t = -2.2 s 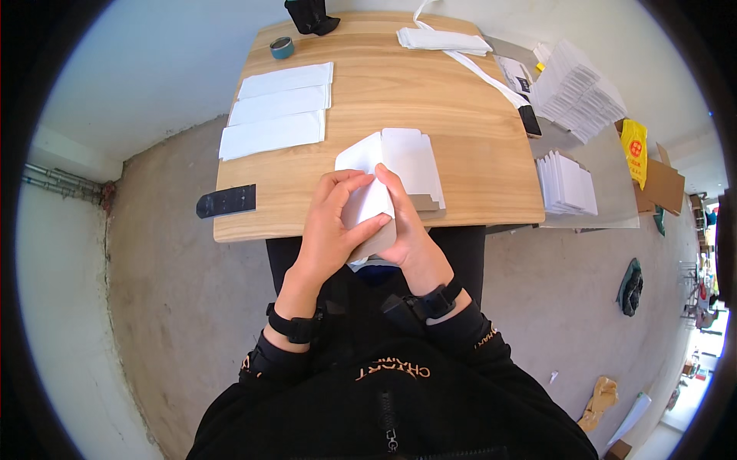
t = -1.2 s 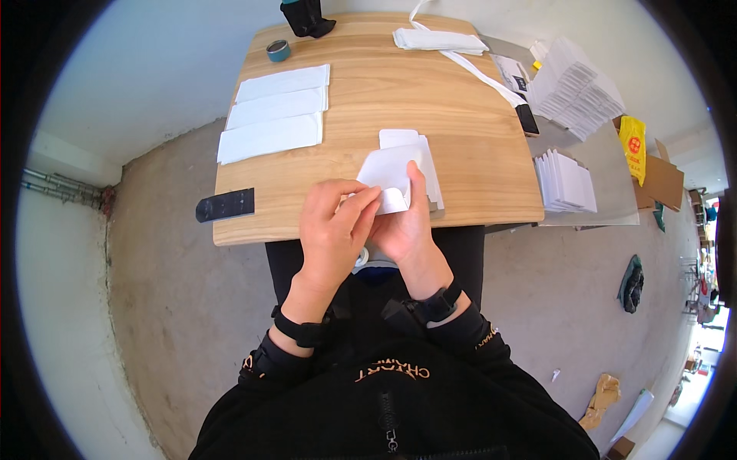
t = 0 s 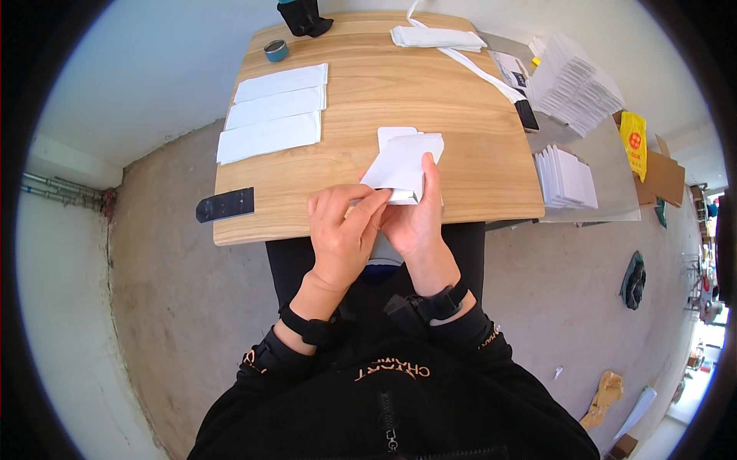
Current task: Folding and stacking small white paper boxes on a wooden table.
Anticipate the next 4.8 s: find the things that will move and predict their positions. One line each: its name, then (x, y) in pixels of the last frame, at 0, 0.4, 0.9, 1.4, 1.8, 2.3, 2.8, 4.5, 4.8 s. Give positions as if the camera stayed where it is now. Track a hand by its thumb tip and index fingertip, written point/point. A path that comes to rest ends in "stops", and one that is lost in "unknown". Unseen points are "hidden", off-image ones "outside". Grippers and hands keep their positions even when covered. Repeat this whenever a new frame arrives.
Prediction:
small white paper box: (401, 170) (394, 172) (388, 174) (397, 172) (396, 173) (394, 171) (395, 169) (380, 162) (504, 148)
left hand: (377, 207)/(381, 196) (369, 208)/(366, 196) (369, 210)/(367, 199) (368, 206)/(362, 194) (371, 208)/(368, 198) (373, 213)/(374, 203) (370, 214)/(368, 202) (383, 227)/(381, 217) (384, 229)/(385, 222)
right hand: (434, 155)/(390, 149) (438, 155)/(382, 148) (430, 152)/(377, 151) (441, 156)/(383, 149) (440, 158)/(383, 149) (436, 163)/(382, 147) (438, 159)/(380, 145) (383, 166)/(379, 166) (490, 159)/(503, 153)

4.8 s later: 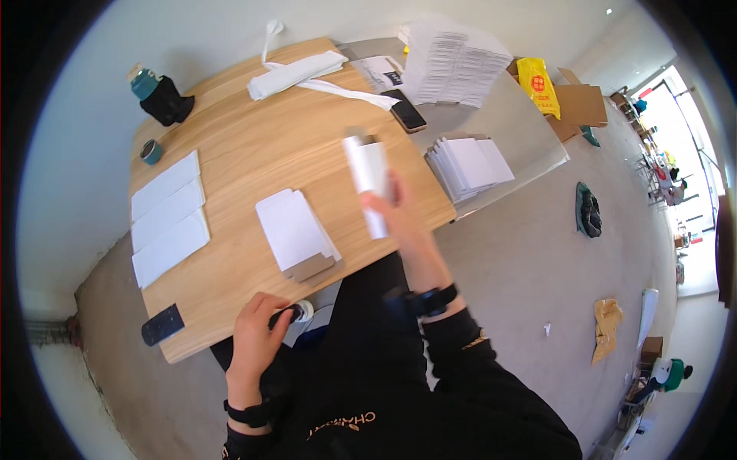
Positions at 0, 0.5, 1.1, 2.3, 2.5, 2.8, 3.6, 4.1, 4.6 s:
small white paper box: (370, 182) (498, 158) (487, 161) stops
small white paper box: (296, 233) (296, 233) (296, 233) (289, 234) (288, 231) (282, 229) (281, 257) (272, 270) (257, 277)
left hand: (286, 313)/(284, 306) (273, 309)/(271, 302) (266, 312)/(263, 306) (294, 274)/(275, 250) (297, 277)/(278, 253) (292, 270)/(269, 244) (288, 292)/(272, 252) (273, 289)/(255, 261) (264, 296)/(246, 263)
right hand: (362, 197)/(383, 174) (490, 162)/(516, 154) (503, 163)/(502, 168) (310, 247)/(320, 222) (312, 246)/(324, 222) (313, 245)/(318, 223) (325, 233)/(269, 215) (294, 241)/(264, 237) (273, 272)/(251, 245)

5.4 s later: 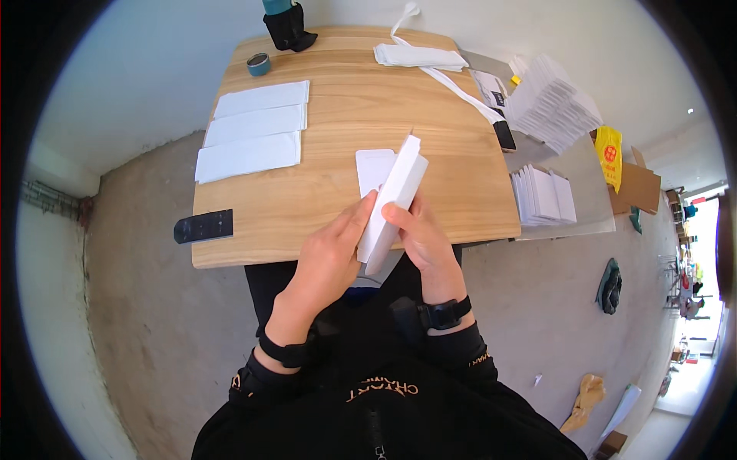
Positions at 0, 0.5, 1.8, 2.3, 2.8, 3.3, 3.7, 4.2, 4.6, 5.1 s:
small white paper box: (391, 205) (369, 201) (365, 205) (365, 191) (406, 204) (375, 213) (373, 216) (365, 216) (363, 214) (381, 214)
left hand: (357, 239)/(372, 195) (364, 231)/(355, 214) (337, 210)/(327, 196) (350, 219)/(337, 193) (391, 265)/(378, 207) (353, 249)/(352, 208) (372, 256)/(356, 205) (373, 263)/(359, 206) (369, 262)/(363, 225) (371, 241)/(375, 220)
right hand: (387, 205)/(382, 180) (357, 213)/(381, 181) (388, 188)/(388, 212) (386, 187)/(374, 182) (459, 183)/(397, 167) (413, 182)/(357, 183) (403, 184)/(361, 182) (401, 186)/(353, 184) (400, 185)/(353, 187) (414, 191)/(375, 188)

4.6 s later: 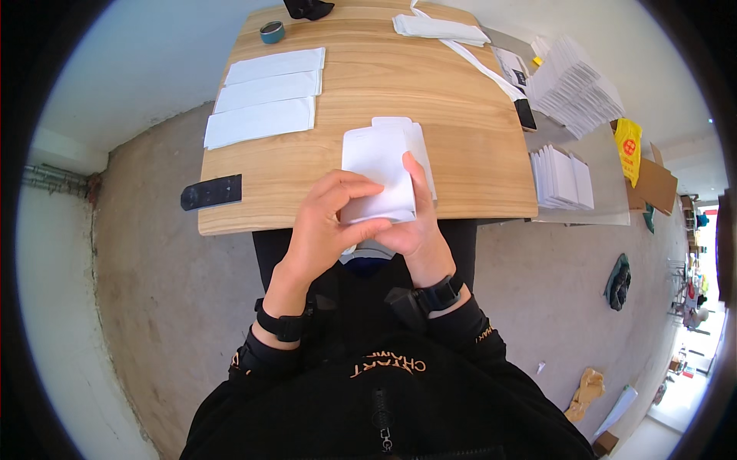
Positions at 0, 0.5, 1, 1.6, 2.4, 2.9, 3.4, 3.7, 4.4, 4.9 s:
small white paper box: (378, 178) (397, 181) (404, 175) (406, 171) (413, 169) (410, 171) (406, 168) (403, 170) (395, 151) (551, 159)
left hand: (383, 229)/(377, 190) (385, 208)/(390, 185) (387, 208)/(392, 191) (389, 208)/(398, 196) (371, 197)/(375, 184) (375, 199)/(377, 188) (369, 199)/(360, 189) (368, 203)/(359, 191) (391, 210)/(391, 198) (351, 209)/(351, 203)
right hand: (418, 151)/(368, 150) (432, 159)/(391, 154) (442, 158)/(396, 148) (448, 158)/(399, 140) (460, 158)/(410, 136) (461, 163)/(408, 136) (451, 152)/(400, 138) (436, 153)/(390, 147) (416, 154)/(380, 155) (531, 163)/(558, 164)

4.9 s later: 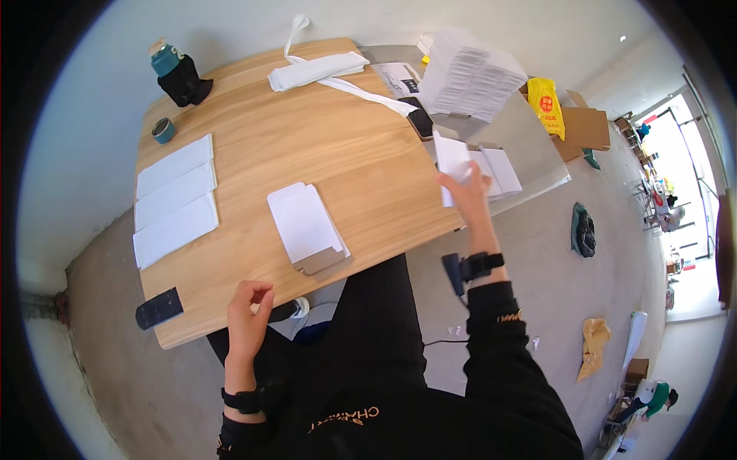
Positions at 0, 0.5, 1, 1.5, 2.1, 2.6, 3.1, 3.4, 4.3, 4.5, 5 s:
small white paper box: (453, 166) (489, 169) stops
small white paper box: (306, 227) (306, 227) (306, 227) (282, 248) (278, 249) (271, 281) (263, 287) (260, 293) (243, 305) (247, 302) (249, 308)
left hand: (271, 296)/(269, 290) (268, 299)/(266, 294) (303, 277)/(282, 247) (307, 272)/(281, 247) (299, 263)/(274, 238) (288, 283)/(272, 244) (296, 276)/(267, 250) (292, 278)/(263, 254) (274, 284)/(262, 247) (277, 284)/(264, 247) (275, 300)/(267, 256)
right hand: (435, 176)/(466, 162) (467, 174)/(495, 160) (328, 227)/(339, 205) (315, 233)/(325, 221) (312, 236)/(321, 224) (331, 210)/(289, 212) (335, 208)/(277, 209) (333, 214)/(275, 216) (270, 254)/(265, 239) (271, 252)/(269, 236) (263, 266)/(273, 230)

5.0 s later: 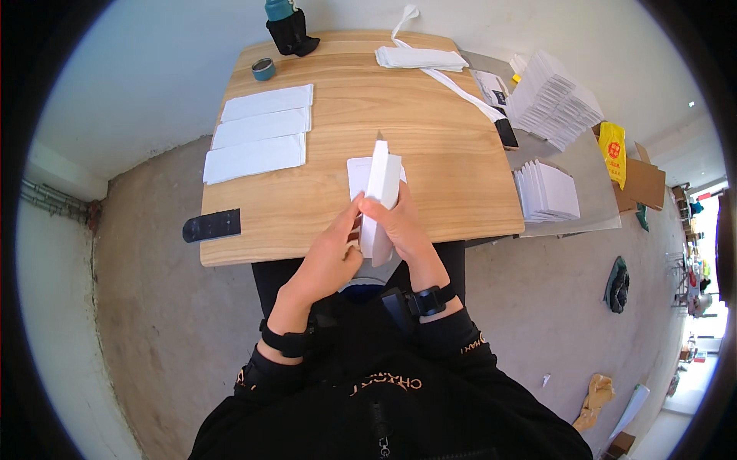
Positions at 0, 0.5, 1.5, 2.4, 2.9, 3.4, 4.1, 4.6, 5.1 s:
small white paper box: (380, 201) (335, 210) (347, 223) (357, 211) (397, 203) (389, 196) (372, 198) (356, 206) (367, 203)
left hand: (354, 238)/(362, 195) (313, 199)/(320, 201) (316, 199)/(329, 205) (362, 222)/(351, 193) (381, 272)/(370, 204) (363, 244)/(355, 199) (382, 258)/(356, 195) (370, 242)/(354, 198) (374, 257)/(360, 203)
right hand: (359, 200)/(369, 177) (326, 235)/(361, 182) (370, 188)/(374, 210) (369, 189)/(365, 190) (443, 174)/(392, 162) (428, 174)/(372, 165) (393, 176)/(360, 174) (378, 183)/(343, 185) (401, 178)/(357, 177)

